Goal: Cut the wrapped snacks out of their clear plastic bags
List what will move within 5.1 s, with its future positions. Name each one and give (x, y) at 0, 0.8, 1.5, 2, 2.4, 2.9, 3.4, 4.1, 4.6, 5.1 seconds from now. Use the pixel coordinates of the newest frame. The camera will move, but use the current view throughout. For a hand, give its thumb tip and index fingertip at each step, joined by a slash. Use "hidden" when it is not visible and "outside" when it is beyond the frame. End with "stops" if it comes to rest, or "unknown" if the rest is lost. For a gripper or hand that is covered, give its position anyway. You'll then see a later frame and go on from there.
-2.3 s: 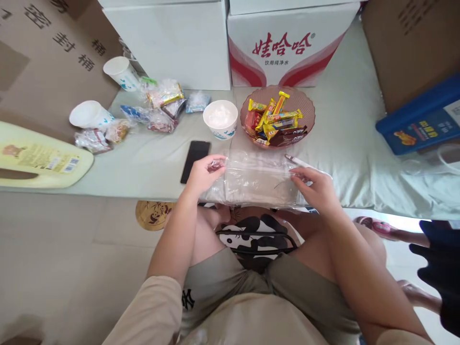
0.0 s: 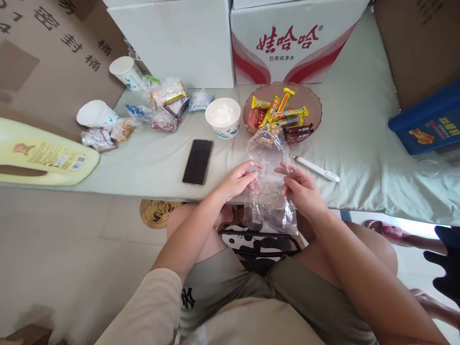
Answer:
clear plastic wrap: (270, 182) (273, 190) (263, 188) (263, 185) (264, 185) (271, 169) (271, 177) (218, 133) hidden hidden
left hand: (263, 174)/(262, 171) (254, 174)/(250, 180) (259, 186)/(262, 179) (249, 180)/(251, 173) (250, 187)/(250, 176) (259, 183)/(255, 169) (268, 184)/(266, 184) (219, 132)/(212, 133) (227, 129)/(233, 130) (194, 85)/(190, 82)
right hand: (281, 177)/(279, 166) (298, 172)/(296, 171) (274, 189)/(270, 189) (283, 181)/(278, 179) (276, 184)/(282, 177) (278, 183)/(284, 186) (273, 183)/(279, 180) (267, 175)/(265, 172) (261, 178)/(258, 180) (260, 180)/(256, 184)

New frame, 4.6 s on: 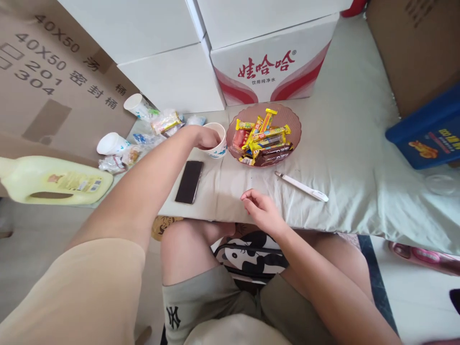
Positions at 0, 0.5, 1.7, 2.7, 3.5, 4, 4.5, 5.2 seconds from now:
clear plastic wrap: (195, 120) (195, 120) (233, 189) (241, 190) (224, 179) (229, 188) (231, 195) (236, 196)
light blue snack packet: (196, 121) (196, 121) (234, 191) (242, 189) (227, 181) (232, 188) (243, 196) (239, 194)
white utility knife: (302, 187) (302, 187) (302, 187) (255, 203) (260, 202) (284, 187) (286, 193) (286, 193)
left hand: (215, 152)/(222, 152) (185, 116)/(183, 113) (219, 196)/(232, 189) (240, 206)/(241, 188) (221, 185)/(214, 177) (214, 183)/(212, 177) (222, 189)/(226, 189) (210, 189)/(209, 187)
right hand: (242, 201)/(241, 202) (241, 203)/(240, 206) (268, 204)/(265, 203) (253, 201)/(258, 202) (262, 203)/(266, 199) (288, 190)/(287, 185) (247, 206)/(244, 190) (287, 198)/(281, 187)

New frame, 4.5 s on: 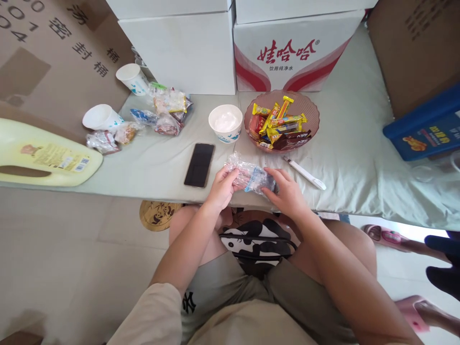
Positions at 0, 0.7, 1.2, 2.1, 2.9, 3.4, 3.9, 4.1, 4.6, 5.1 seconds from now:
clear plastic wrap: (248, 176) (254, 177) (251, 181) (259, 185) (270, 191) (269, 198) (258, 201) (262, 191) (264, 195) (259, 185)
light blue snack packet: (257, 179) (253, 177) (262, 180) (268, 184) (269, 178) (267, 182) (281, 177) (282, 130) (260, 133) (261, 134)
left hand: (241, 169)/(241, 171) (225, 171)/(224, 168) (217, 174)/(220, 175) (227, 204)/(229, 207) (260, 193)/(256, 192) (254, 183)/(241, 189) (238, 176)/(231, 180) (240, 176)/(233, 180) (241, 175)/(234, 180) (243, 188)/(238, 163)
right hand: (263, 188)/(260, 172) (305, 179)/(299, 168) (284, 179)/(279, 183) (296, 191)/(302, 195) (273, 199)/(270, 184) (276, 192)/(269, 179) (294, 176)/(283, 169) (300, 123)/(289, 118) (259, 113)/(262, 113) (276, 185)/(270, 179)

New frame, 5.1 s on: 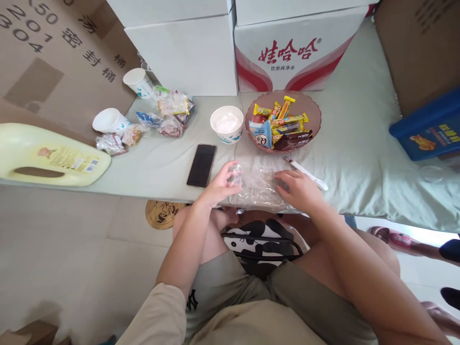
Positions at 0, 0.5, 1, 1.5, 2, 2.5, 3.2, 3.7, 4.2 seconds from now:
clear plastic wrap: (260, 185) (232, 217) (249, 191) (254, 179) (251, 176) (254, 179) (260, 181) (274, 170) (274, 168)
left hand: (244, 188)/(239, 163) (218, 196)/(225, 174) (220, 185)/(226, 167) (228, 177)/(228, 163) (218, 161)/(219, 158) (226, 164)/(227, 159) (231, 169)/(233, 166) (227, 163)/(236, 172) (233, 173)/(229, 162)
right hand: (277, 185)/(271, 179) (272, 188)/(265, 168) (282, 176)/(286, 175) (292, 177)/(290, 168) (291, 182)/(292, 155) (286, 174)/(284, 174) (306, 164)/(301, 166) (329, 154)/(332, 147) (307, 170)/(317, 151)

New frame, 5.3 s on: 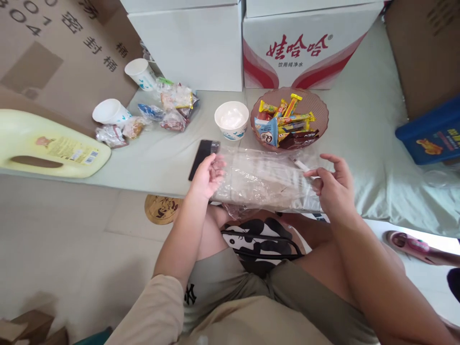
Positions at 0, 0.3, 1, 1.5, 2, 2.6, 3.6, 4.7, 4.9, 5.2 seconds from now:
clear plastic wrap: (264, 180) (268, 180) (273, 174) (265, 182) (266, 181) (278, 233) (276, 211) (263, 181) stops
left hand: (216, 151)/(221, 157) (237, 180)/(229, 163) (228, 171)/(225, 171) (222, 151)/(220, 165) (228, 167)/(223, 157) (247, 182)/(248, 171) (238, 167)/(262, 175) (255, 182)/(255, 173) (257, 185)/(256, 178) (256, 183)/(256, 178)
right hand: (315, 168)/(320, 158) (321, 163)/(328, 157) (320, 167)/(319, 169) (311, 168)/(314, 165) (305, 179)/(309, 164) (299, 185)/(268, 181) (284, 189)/(285, 196) (271, 189)/(266, 178) (272, 187)/(266, 175) (277, 186)/(270, 172)

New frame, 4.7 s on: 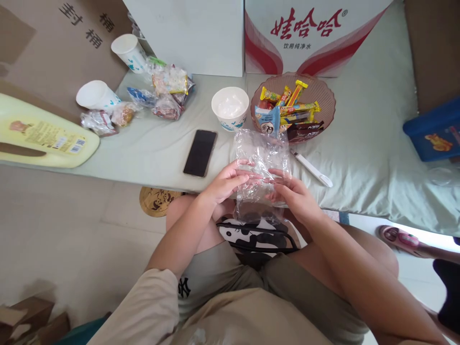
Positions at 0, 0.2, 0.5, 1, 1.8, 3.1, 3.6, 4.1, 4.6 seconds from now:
clear plastic wrap: (262, 175) (259, 177) (262, 178) (258, 193) (258, 187) (264, 170) (263, 173) (260, 186) (262, 169)
left hand: (253, 177)/(253, 167) (255, 180)/(254, 172) (254, 178)/(254, 172) (244, 175)/(239, 177) (246, 184)/(244, 178) (256, 185)/(252, 169) (253, 178)/(252, 171) (236, 168)/(237, 176) (236, 166)/(228, 158)
right hand: (270, 184)/(265, 173) (270, 182)/(264, 169) (275, 181)/(269, 166) (281, 187)/(285, 191) (270, 186)/(272, 170) (267, 185)/(266, 174) (269, 181)/(265, 175) (284, 179)/(279, 186) (278, 173)/(284, 174)

